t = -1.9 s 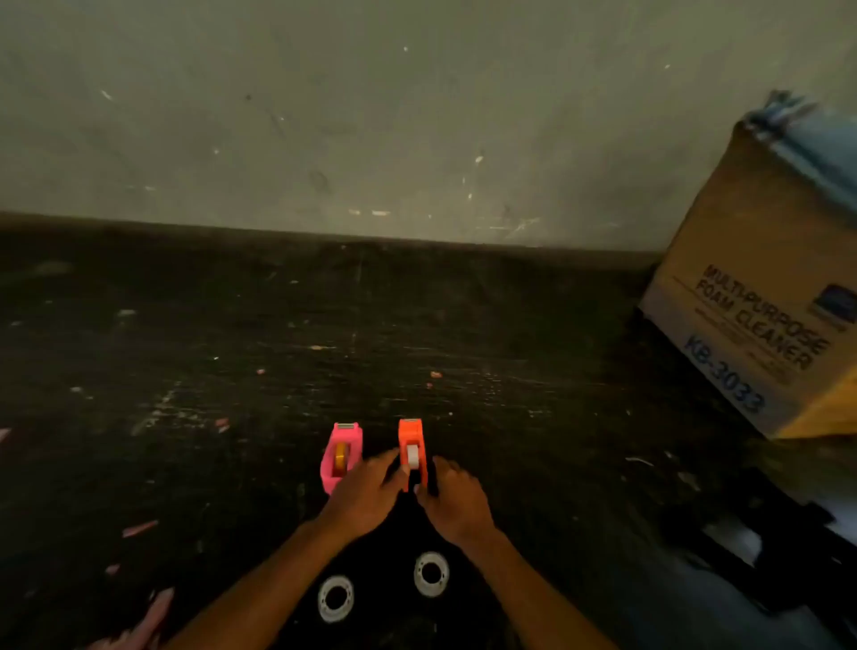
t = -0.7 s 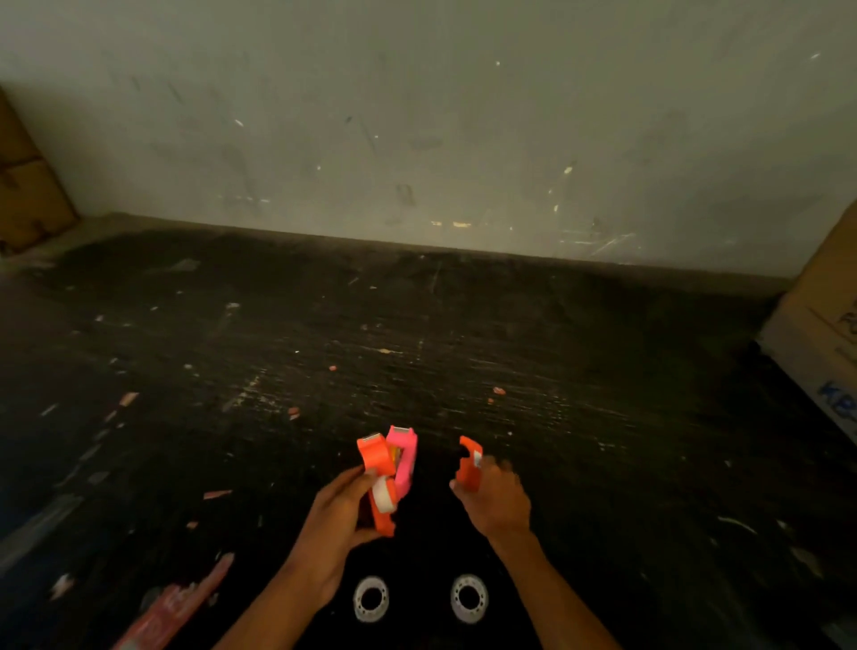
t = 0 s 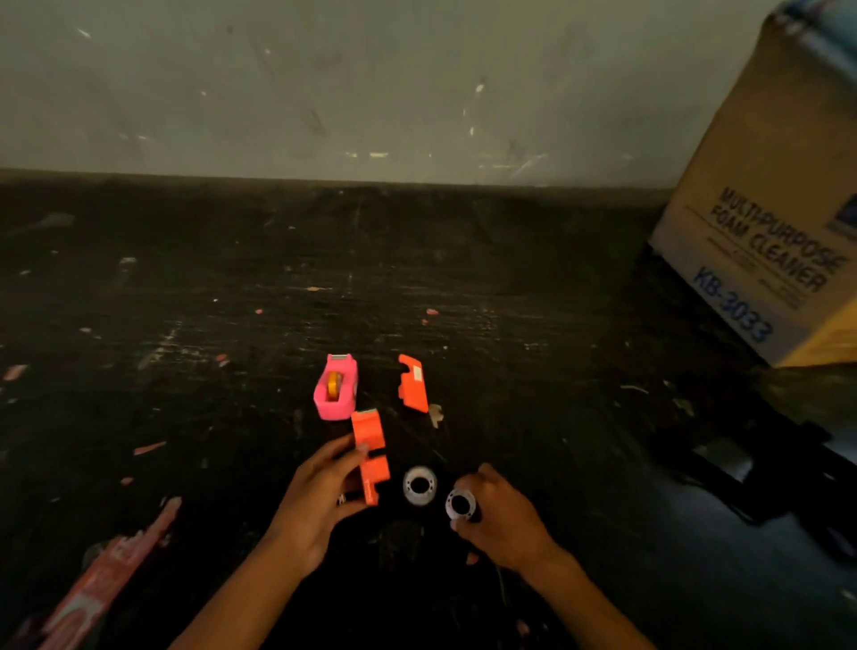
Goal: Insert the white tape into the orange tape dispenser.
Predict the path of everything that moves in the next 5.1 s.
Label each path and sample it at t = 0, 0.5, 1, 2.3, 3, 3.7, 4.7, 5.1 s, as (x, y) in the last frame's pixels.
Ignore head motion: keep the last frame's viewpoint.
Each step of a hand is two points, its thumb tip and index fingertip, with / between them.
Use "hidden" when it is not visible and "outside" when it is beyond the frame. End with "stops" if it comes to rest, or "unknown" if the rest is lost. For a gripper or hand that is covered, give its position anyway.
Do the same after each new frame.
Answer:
orange tape dispenser body: (370, 454) (346, 459) (348, 456) (370, 450) (373, 430) (378, 434) (388, 441) (400, 394)
orange dispenser side cover: (412, 385) (412, 385) (412, 385) (398, 440) (391, 432) (393, 448) (399, 449) (410, 400)
white tape roll: (419, 485) (400, 464) (356, 468) (373, 468) (372, 448) (380, 452) (379, 461) (398, 401)
left hand: (371, 448)/(376, 434) (342, 455)/(348, 442) (346, 452)/(357, 439) (365, 445)/(380, 430) (362, 426)/(379, 412) (370, 419)/(380, 392) (398, 439)/(394, 395) (406, 376)/(400, 394)
right hand: (454, 521)/(454, 493) (398, 486)/(396, 444) (362, 457)/(350, 430) (397, 482)/(392, 452) (389, 464)/(378, 434) (383, 418)/(373, 416) (408, 392)/(396, 385) (404, 399)/(397, 386)

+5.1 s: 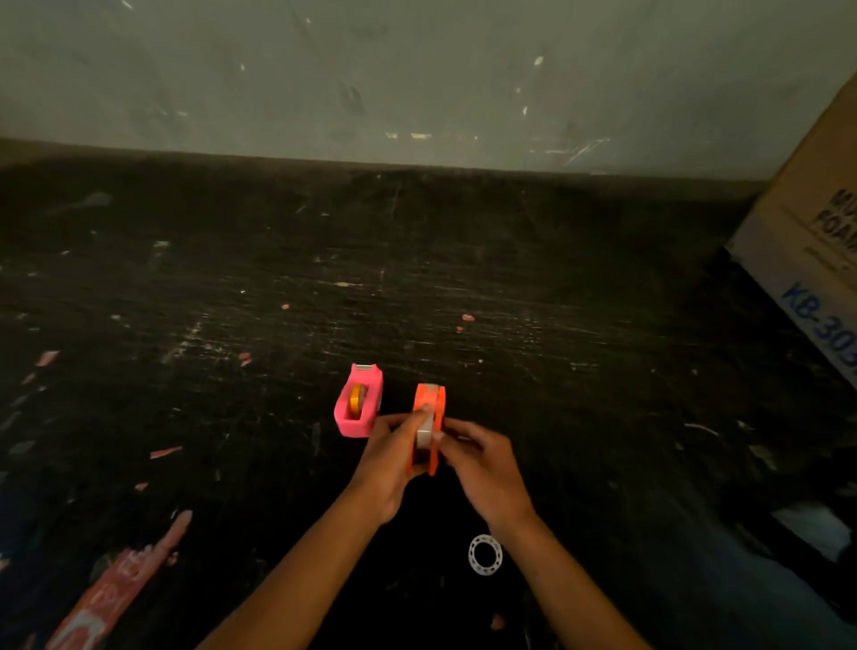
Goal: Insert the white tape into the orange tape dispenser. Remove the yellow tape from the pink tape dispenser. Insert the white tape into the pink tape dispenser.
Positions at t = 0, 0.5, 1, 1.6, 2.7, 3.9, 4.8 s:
orange tape dispenser body: (427, 422) (442, 395) (437, 401) stops
orange dispenser side cover: (438, 430) (453, 404) stops
yellow tape roll: (356, 399) (356, 399) (354, 399) hidden (400, 529) hidden (410, 556)
white tape roll: (424, 432) (442, 400) stops
white tape roll: (347, 539) (347, 539) (347, 539) (347, 539) (347, 539) (280, 525) (315, 466)
left hand: (434, 407)/(427, 420) (446, 390)/(454, 398) (378, 416)/(357, 388) (355, 415)/(351, 402) (308, 500)/(325, 491) (241, 546)/(257, 515) (292, 484)/(309, 460)
right hand: (431, 435)/(424, 419) (453, 406)/(437, 392) (470, 394)/(463, 383) (347, 379)/(367, 382) (379, 547)/(387, 552) (245, 560)/(265, 498) (293, 483)/(301, 445)

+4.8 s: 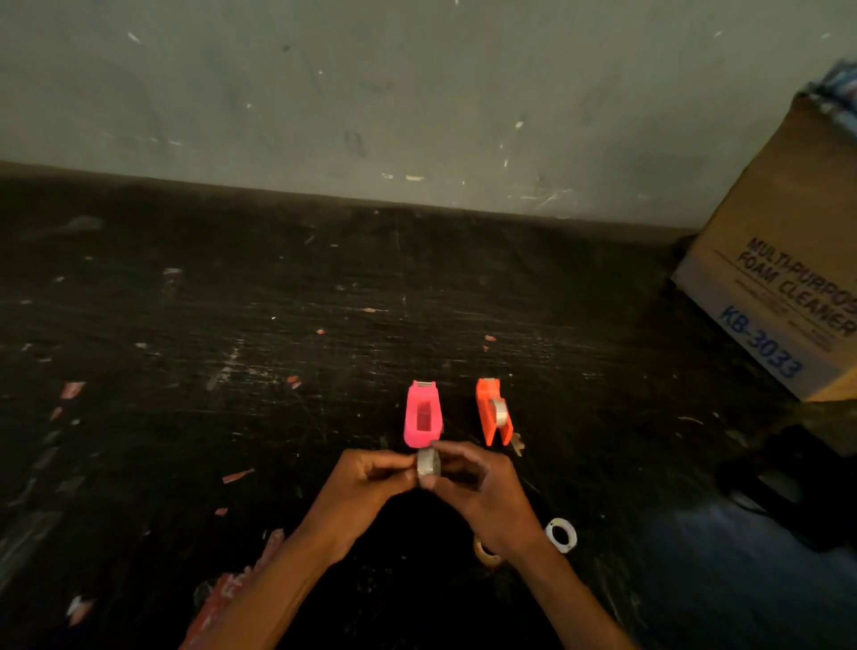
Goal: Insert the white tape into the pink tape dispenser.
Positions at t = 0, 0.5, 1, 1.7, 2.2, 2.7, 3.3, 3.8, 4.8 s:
yellow tape roll: (487, 551) (487, 551) (487, 551) (487, 551) (487, 551) (487, 551) (487, 551) (487, 551) (293, 454)
white tape roll: (561, 535) (561, 535) (561, 535) (561, 535) (561, 535) (561, 535) (561, 535) (561, 535) (367, 450)
white tape roll: (428, 465) (424, 404) (428, 413) stops
left hand: (419, 480)/(431, 457) (438, 439)/(434, 408) (440, 435)/(436, 404) (435, 432)/(441, 394) (430, 436)/(432, 394) (427, 433)/(422, 398) (434, 432)/(430, 394) (473, 476)/(466, 436) (303, 458)/(301, 415)
right hand: (423, 478)/(421, 445) (421, 406)/(417, 388) (428, 418)/(419, 398) (431, 395)/(426, 395) (433, 373)/(429, 376) (422, 379)/(417, 384) (430, 375)/(430, 380) (525, 444)/(516, 449) (363, 460)/(357, 423)

